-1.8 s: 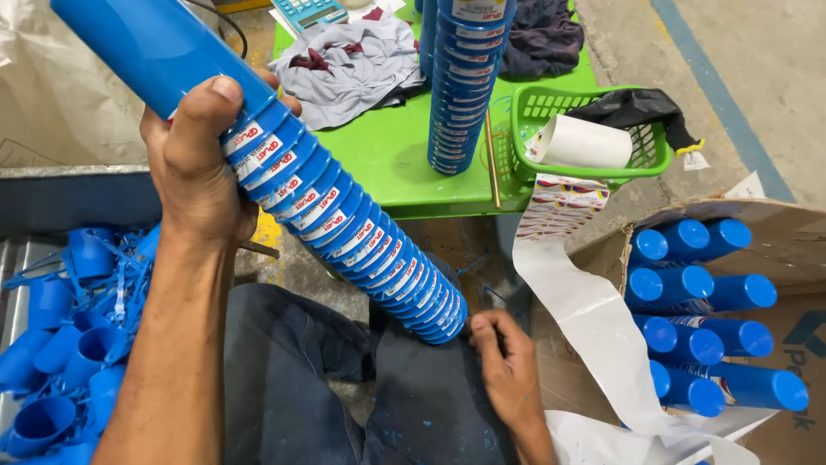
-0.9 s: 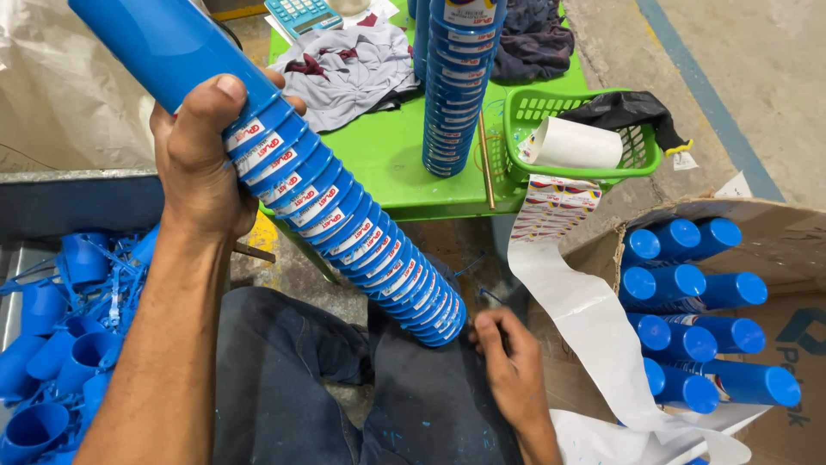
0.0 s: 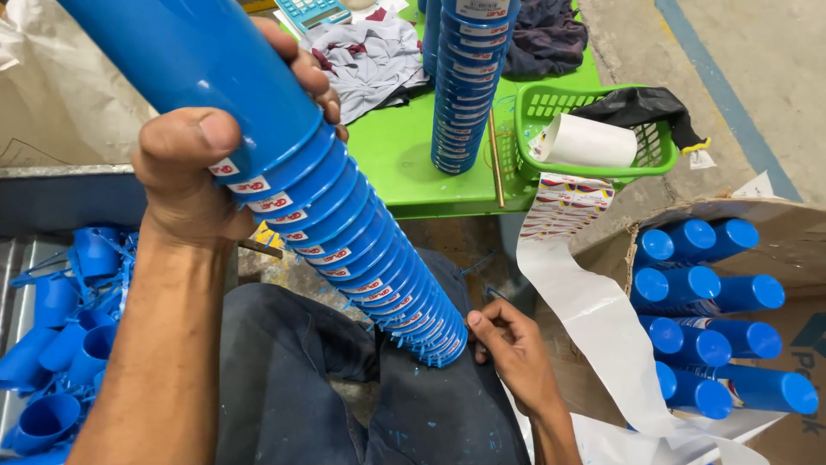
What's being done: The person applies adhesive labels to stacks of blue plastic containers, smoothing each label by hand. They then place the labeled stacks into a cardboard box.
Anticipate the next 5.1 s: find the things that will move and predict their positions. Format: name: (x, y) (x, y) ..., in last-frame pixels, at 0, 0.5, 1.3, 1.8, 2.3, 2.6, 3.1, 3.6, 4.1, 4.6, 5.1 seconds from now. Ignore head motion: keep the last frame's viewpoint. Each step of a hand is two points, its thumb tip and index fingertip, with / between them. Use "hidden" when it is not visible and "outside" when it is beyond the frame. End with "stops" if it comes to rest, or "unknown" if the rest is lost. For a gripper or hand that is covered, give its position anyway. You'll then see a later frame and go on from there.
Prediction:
stack of blue labeled cups: (290, 174) (341, 191) (355, 202) (361, 196) (385, 184) (401, 195) (403, 188) (424, 187) (465, 188) (462, 189) (476, 205)
small metal knife: (470, 332) (467, 344) (488, 345) (491, 358) (493, 348) (485, 353) (502, 357) (503, 348) (507, 354) (511, 341) hidden
left hand: (227, 130)/(289, 55) (308, 121)/(350, 45) (327, 108)/(365, 77) (352, 84)/(341, 90) (380, 68)/(384, 40) (415, 64)/(387, 94) (403, 71)/(397, 70) (440, 68)/(444, 39) (520, 63)/(493, 44) (518, 55)/(484, 17) (536, 95)/(512, 48)
right hand: (471, 315)/(479, 336) (471, 334)/(474, 350) (494, 332)/(493, 340) (505, 337)/(506, 352) (503, 330)/(503, 346) (493, 341)/(494, 353) (518, 336)/(514, 341) (516, 336)/(513, 345) (527, 343)/(524, 352) (521, 353)/(515, 358) (520, 340)/(518, 358)

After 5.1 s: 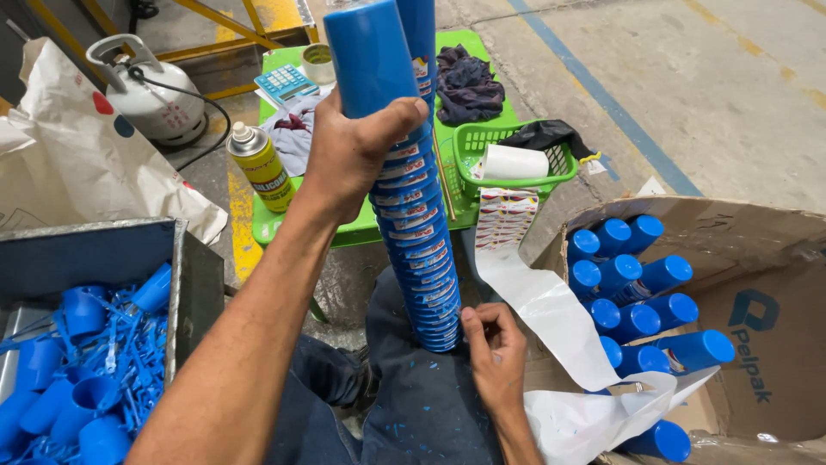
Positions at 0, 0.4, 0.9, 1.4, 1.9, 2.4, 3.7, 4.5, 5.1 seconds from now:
stack of blue labeled cups: (404, 183) (424, 188) (426, 188) (417, 192) (423, 196) (393, 191) (347, 181) stops
left hand: (421, 107)/(413, 89) (448, 100)/(431, 85) (452, 92)/(436, 81) (433, 85)/(412, 87) (447, 71)/(403, 69) (398, 66)/(344, 77) (344, 97)/(327, 76) (348, 102)/(328, 84) (356, 104)/(338, 93)
right hand: (469, 312)/(470, 328) (464, 319)/(466, 330) (483, 309)/(480, 319) (473, 323)/(469, 329) (438, 327)/(449, 341) (447, 309)/(443, 316) (424, 294)/(426, 304) (424, 304)/(427, 309) (431, 286)/(434, 298)

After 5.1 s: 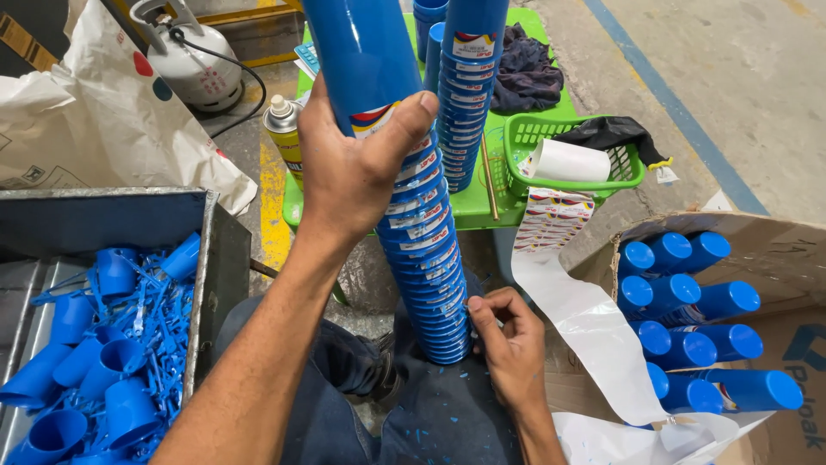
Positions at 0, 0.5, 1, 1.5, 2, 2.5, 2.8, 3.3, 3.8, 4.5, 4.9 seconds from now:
stack of blue labeled cups: (410, 187) (421, 189) (423, 189) (414, 203) (411, 209) (418, 208) (421, 206) (423, 199) (424, 191) (435, 199) (441, 204)
small metal knife: (472, 328) (476, 330) (480, 333) (484, 335) (484, 333) (484, 341) (483, 345) (469, 333) (472, 327) (476, 317) (481, 321)
left hand: (427, 98)/(402, 81) (444, 93)/(405, 70) (442, 93)/(411, 73) (432, 148)/(430, 116) (424, 150)/(414, 106) (439, 148)/(430, 107) (442, 145)/(426, 87) (445, 127)/(428, 80) (446, 106)/(423, 84) (460, 94)/(418, 73) (471, 93)/(431, 75)
right hand: (473, 302)/(475, 315) (473, 310)/(475, 323) (478, 309)/(485, 322) (475, 289)/(479, 304) (465, 287)/(474, 307) (472, 296)/(477, 317) (471, 300)/(478, 321) (472, 306)/(477, 325) (472, 307)/(477, 319) (489, 300)/(492, 316) (493, 299)/(488, 313)

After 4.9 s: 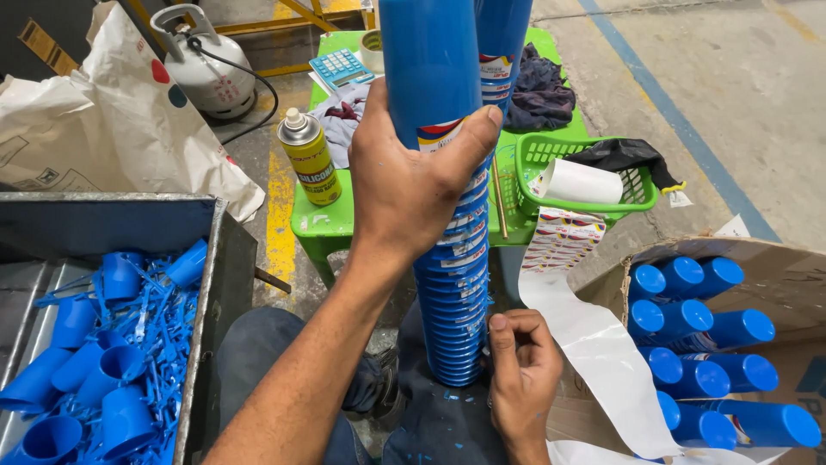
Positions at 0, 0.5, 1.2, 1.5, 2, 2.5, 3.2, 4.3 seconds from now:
stack of blue labeled cups: (454, 222) (473, 226) (475, 217) (477, 223) (484, 227) (490, 241) (482, 237) (496, 247)
small metal knife: (488, 341) (492, 336) (502, 342) (506, 345) (513, 350) (519, 362) (507, 332) (513, 322)
left hand: (490, 113)/(449, 92) (501, 108)/(450, 95) (495, 102)/(439, 86) (496, 101)/(441, 94) (523, 124)/(478, 102) (532, 116)/(479, 104) (507, 102)/(452, 95) (537, 106)/(477, 101)
right hand: (501, 318)/(495, 333) (504, 313)/(502, 330) (507, 316)/(506, 327) (494, 333)/(498, 343) (517, 301)/(517, 317) (510, 313)/(514, 332) (511, 294)/(512, 315) (526, 290)/(522, 313)

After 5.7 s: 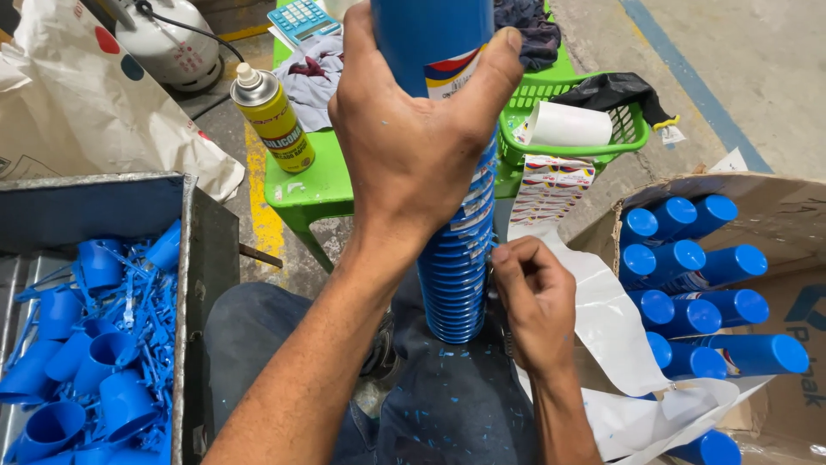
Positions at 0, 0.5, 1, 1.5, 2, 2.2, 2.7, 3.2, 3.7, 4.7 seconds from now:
small metal knife: (499, 310) (491, 282) (497, 283) (498, 307) (494, 281) (497, 281) (504, 281) (505, 272) hidden hidden
left hand: (505, 36)/(428, 22) (480, 31)/(400, 21) (499, 39)/(427, 30) (500, 39)/(417, 11) (490, 34)/(414, 29) (501, 33)/(422, 25) (506, 33)/(423, 31) (505, 35)/(420, 31) (502, 36)/(417, 37) (517, 39)/(430, 43)
right hand: (499, 250)/(502, 273) (504, 240)/(501, 261) (511, 252)/(508, 265) (497, 250)/(499, 264) (508, 243)/(512, 258) (508, 250)/(506, 261) (521, 245)/(521, 254) (524, 234)/(522, 249) (496, 249)/(502, 263) (503, 235)/(509, 249)

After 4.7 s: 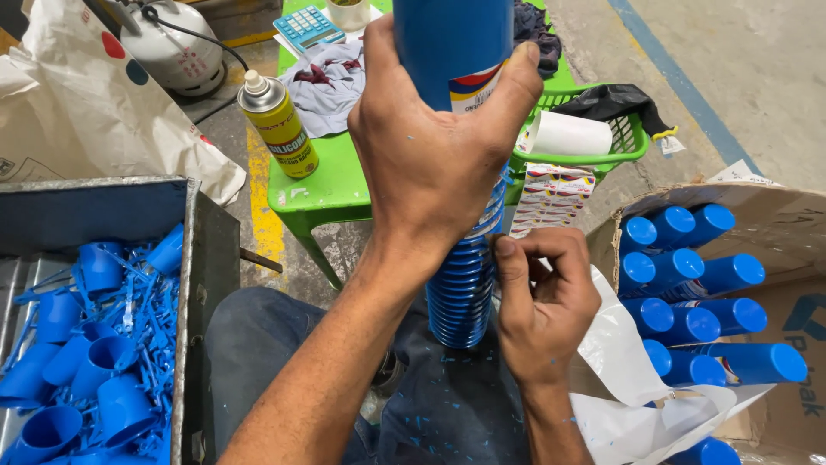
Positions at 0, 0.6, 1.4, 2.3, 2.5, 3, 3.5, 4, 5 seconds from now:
stack of blue labeled cups: (478, 226) (477, 229) (453, 215) (449, 180) (453, 183) (473, 194) (484, 199) (488, 195) (483, 215)
small metal knife: hidden hidden (499, 294) (504, 277) (491, 265) (502, 278) (522, 280) (526, 287) (535, 300)
left hand: (531, 50)/(445, 52) (527, 56)/(445, 53) (499, 88)/(446, 58) (500, 49)/(428, 52) (523, 67)/(470, 48) (549, 41)/(456, 28) (548, 46)/(448, 25) (574, 49)/(460, 22) (548, 159)/(536, 93)
right hand: (509, 239)/(514, 254) (516, 256)/(516, 267) (504, 245)/(508, 258) (513, 217)/(509, 233) (504, 230)/(498, 245) (517, 243)/(518, 261) (540, 248)/(538, 259) (503, 262)/(506, 278) (550, 235)/(553, 261)

